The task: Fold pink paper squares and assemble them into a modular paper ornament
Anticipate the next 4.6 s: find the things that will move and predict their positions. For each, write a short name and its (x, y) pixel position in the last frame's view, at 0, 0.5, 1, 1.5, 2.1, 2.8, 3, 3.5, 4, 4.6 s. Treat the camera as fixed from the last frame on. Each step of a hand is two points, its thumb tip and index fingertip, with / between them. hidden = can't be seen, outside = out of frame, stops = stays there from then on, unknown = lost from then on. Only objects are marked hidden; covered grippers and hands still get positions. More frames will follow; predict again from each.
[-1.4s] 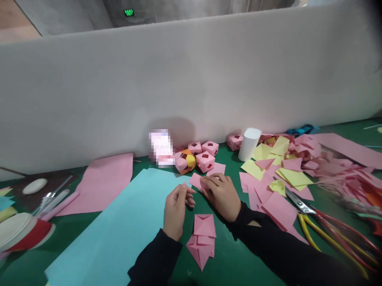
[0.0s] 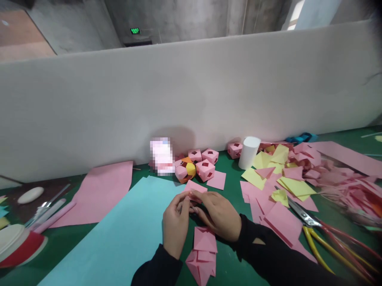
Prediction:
pink origami paper square: (195, 189) (195, 198) (195, 198) (196, 199) (193, 198) (195, 202) stops
left hand: (190, 196)/(191, 193) (195, 200)/(188, 203) (195, 197)/(185, 185) (197, 197)/(193, 192) (197, 197)/(193, 194) (201, 198)/(197, 200) (200, 197)/(198, 205) (202, 201)/(201, 201) (204, 202)/(201, 196) (202, 201)/(199, 195)
right hand: (197, 207)/(191, 193) (199, 202)/(198, 184) (199, 202)/(199, 192) (202, 193)/(203, 190) (208, 188)/(205, 188) (199, 202)/(205, 200) (198, 200)/(206, 200) (198, 205)/(208, 201) stops

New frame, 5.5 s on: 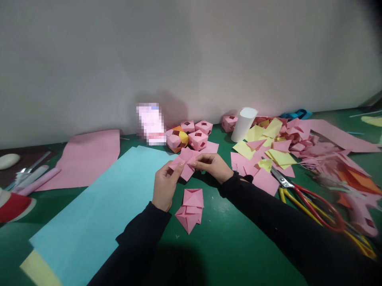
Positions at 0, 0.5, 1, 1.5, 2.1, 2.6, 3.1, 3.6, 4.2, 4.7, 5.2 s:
left hand: (184, 162)/(185, 163) (185, 163)/(187, 164) (188, 164)/(188, 164) (188, 165)/(186, 168) (189, 165)/(188, 166) (183, 162)/(186, 167) (189, 165)/(187, 165) (189, 166)/(188, 164) (191, 168)/(189, 163) (188, 166)/(186, 164) (187, 165)/(185, 165)
right hand: (189, 164)/(193, 166) (190, 168)/(194, 167) (190, 167)/(196, 168) (188, 166)/(198, 168) (189, 170)/(195, 169) (190, 165)/(196, 166) (189, 165)/(195, 166) (191, 163)/(196, 166) (193, 159)/(197, 166) (189, 164)/(196, 171) (186, 175)/(194, 177)

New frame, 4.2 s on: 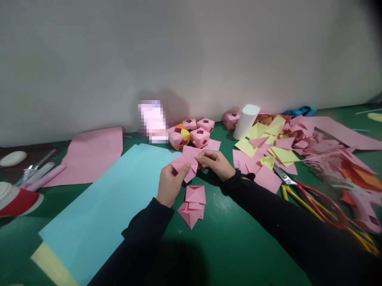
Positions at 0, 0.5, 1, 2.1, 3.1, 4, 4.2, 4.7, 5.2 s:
left hand: (193, 164)/(191, 160) (191, 163)/(188, 161) (189, 162)/(188, 162) (190, 160)/(188, 164) (184, 159)/(184, 159) (192, 163)/(189, 164) stops
right hand: (195, 156)/(199, 163) (192, 161)/(198, 168) (188, 171)/(196, 173) (194, 161)/(198, 165) (190, 166)/(194, 167) (188, 173)/(200, 171) (190, 168)/(195, 171) stops

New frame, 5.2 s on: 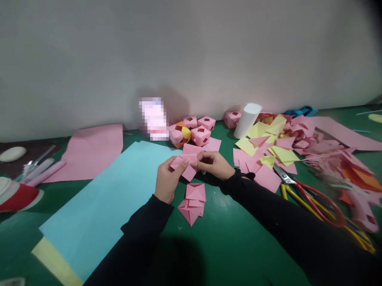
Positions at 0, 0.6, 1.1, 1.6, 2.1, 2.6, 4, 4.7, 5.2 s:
left hand: (191, 160)/(189, 160) (192, 161)/(189, 157) (192, 162)/(190, 157) (193, 162)/(189, 156) (190, 160)/(185, 154) (188, 160)/(183, 154) (185, 157)/(178, 153) (191, 160)/(188, 157) (192, 161)/(188, 157)
right hand: (191, 167)/(198, 168) (194, 157)/(198, 164) (198, 149)/(200, 163) (193, 157)/(199, 164) (190, 164)/(198, 169) (188, 169)/(198, 173) (195, 159)/(192, 160) (190, 168)/(197, 170) (190, 168)/(198, 170)

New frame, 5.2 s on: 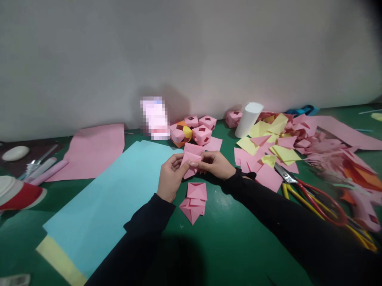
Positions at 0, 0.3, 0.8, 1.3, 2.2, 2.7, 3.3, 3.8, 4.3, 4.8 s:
right hand: (191, 167)/(199, 169) (191, 166)/(197, 168) (192, 167)/(197, 167) (192, 166)/(199, 167) (195, 156)/(199, 165) (195, 155)/(199, 164) (191, 161)/(199, 167) (190, 165)/(199, 172) (189, 170)/(197, 174) (195, 156)/(199, 161)

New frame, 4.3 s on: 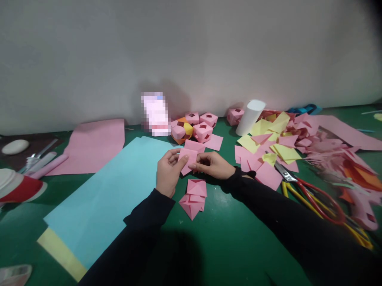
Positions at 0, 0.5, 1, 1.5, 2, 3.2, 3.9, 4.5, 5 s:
left hand: (190, 155)/(183, 151) (190, 155)/(183, 149) (193, 157)/(185, 149) (188, 153)/(181, 149) (188, 153)/(183, 149) (194, 159)/(190, 155) (195, 159)/(188, 153) stops
right hand: (189, 167)/(197, 171) (195, 153)/(199, 158) (199, 147)/(200, 155) (203, 147)/(200, 150) (199, 150)/(198, 155) (191, 162)/(202, 165) (191, 162)/(199, 165) (193, 160)/(197, 162) (192, 158)/(199, 163)

